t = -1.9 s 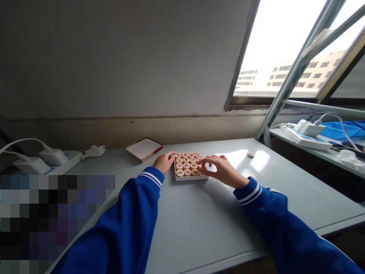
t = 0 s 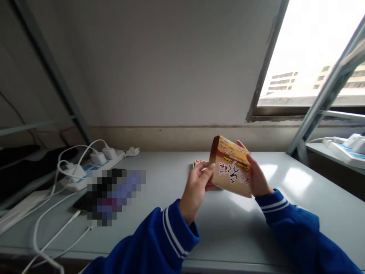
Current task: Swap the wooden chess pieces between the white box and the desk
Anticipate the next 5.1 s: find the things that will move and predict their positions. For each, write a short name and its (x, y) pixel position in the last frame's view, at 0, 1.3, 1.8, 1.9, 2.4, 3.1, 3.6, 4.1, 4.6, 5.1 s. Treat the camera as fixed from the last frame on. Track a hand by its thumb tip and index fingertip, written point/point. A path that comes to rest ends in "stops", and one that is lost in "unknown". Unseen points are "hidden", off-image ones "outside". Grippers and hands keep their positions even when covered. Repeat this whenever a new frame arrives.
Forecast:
printed cardboard box lid: (231, 166) (207, 167) (207, 166) (206, 167) (200, 137) (165, 154) stops
round wooden chess piece: hidden hidden hidden hidden hidden hidden (213, 162) (222, 157) (224, 159) (225, 160)
round wooden chess piece: hidden hidden hidden hidden hidden hidden hidden (214, 167) (214, 166) (228, 164)
left hand: (214, 162)/(216, 163) (198, 158)/(194, 152) unknown
right hand: (243, 151)/(236, 140) (211, 156)/(210, 156) (217, 158)/(214, 160) (214, 160)/(212, 161) (220, 151)/(218, 140) (214, 159)/(210, 157) (213, 162)/(211, 160) (221, 155)/(221, 154) (214, 166)/(212, 166) (227, 162)/(233, 162)

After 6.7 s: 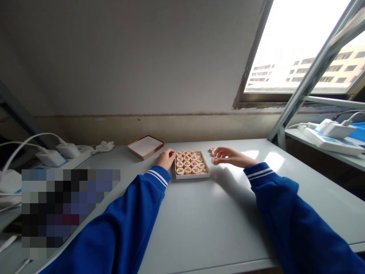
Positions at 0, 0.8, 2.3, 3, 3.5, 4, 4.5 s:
round wooden chess piece: (202, 170) (222, 162) (252, 161) stops
round wooden chess piece: (216, 161) (247, 156) stops
round wooden chess piece: hidden hidden (194, 155) (218, 146) (238, 150) stops
round wooden chess piece: hidden hidden hidden hidden (202, 162) (209, 154) (241, 154)
right hand: (214, 162)/(215, 159) (217, 155)/(224, 154) (199, 157)/(192, 153) (219, 145)/(220, 146) (203, 164)/(196, 158) (208, 157)/(210, 154) (205, 166)/(198, 158)

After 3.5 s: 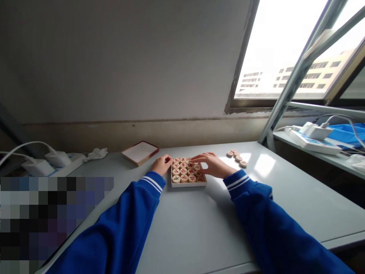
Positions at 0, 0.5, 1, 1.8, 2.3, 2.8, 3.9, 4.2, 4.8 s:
round wooden chess piece: (196, 166) (203, 158) (233, 157) (233, 157) (233, 157) hidden hidden hidden hidden
round wooden chess piece: hidden hidden hidden hidden (195, 177) (219, 161) (243, 167) stops
right hand: (197, 168)/(190, 163) (202, 161)/(203, 158) (199, 170)/(192, 163) (215, 162)/(213, 159) (195, 180)/(192, 178) (218, 161)/(215, 160) (241, 164)/(242, 151) (236, 165)/(234, 158) (239, 167)/(241, 156)

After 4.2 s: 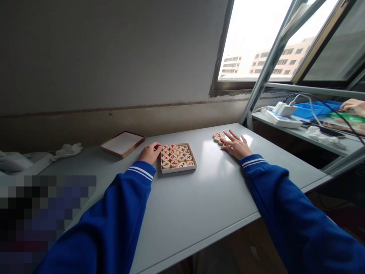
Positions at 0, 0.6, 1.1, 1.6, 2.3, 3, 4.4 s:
round wooden chess piece: hidden hidden hidden hidden (177, 144) (211, 137) (211, 137)
right hand: (221, 146)/(219, 141) (224, 148)/(226, 138) (226, 148)/(231, 136) (223, 134)/(227, 122) (177, 145)/(176, 142) (177, 156)/(170, 152) (178, 159)/(177, 154)

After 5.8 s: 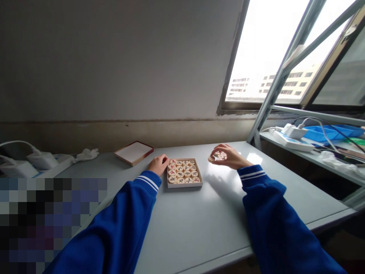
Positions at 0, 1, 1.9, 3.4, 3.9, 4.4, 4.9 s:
round wooden chess piece: hidden hidden hidden hidden (174, 167) (198, 159) (215, 160)
right hand: (211, 162)/(212, 157) (219, 161)/(214, 159) (220, 161)/(217, 154) (209, 154)/(209, 153) (175, 171)/(171, 167) (198, 159)/(199, 157) (178, 175)/(167, 172)

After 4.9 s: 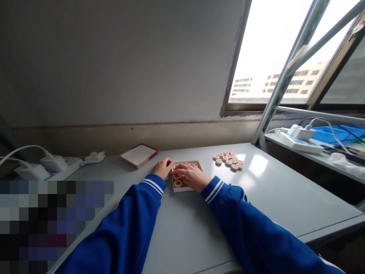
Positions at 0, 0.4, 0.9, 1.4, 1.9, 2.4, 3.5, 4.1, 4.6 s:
round wooden chess piece: hidden (176, 177) (213, 165) hidden hidden hidden hidden hidden hidden
round wooden chess piece: hidden hidden hidden hidden (177, 182) (211, 162) hidden hidden hidden
right hand: (182, 178)/(171, 175) (181, 181)/(174, 176) (211, 166)/(210, 165) (209, 162)/(205, 154) (180, 186)/(174, 181) (213, 166)/(213, 161) (236, 154)/(234, 151) (184, 168)/(180, 167) (204, 185)/(199, 182)

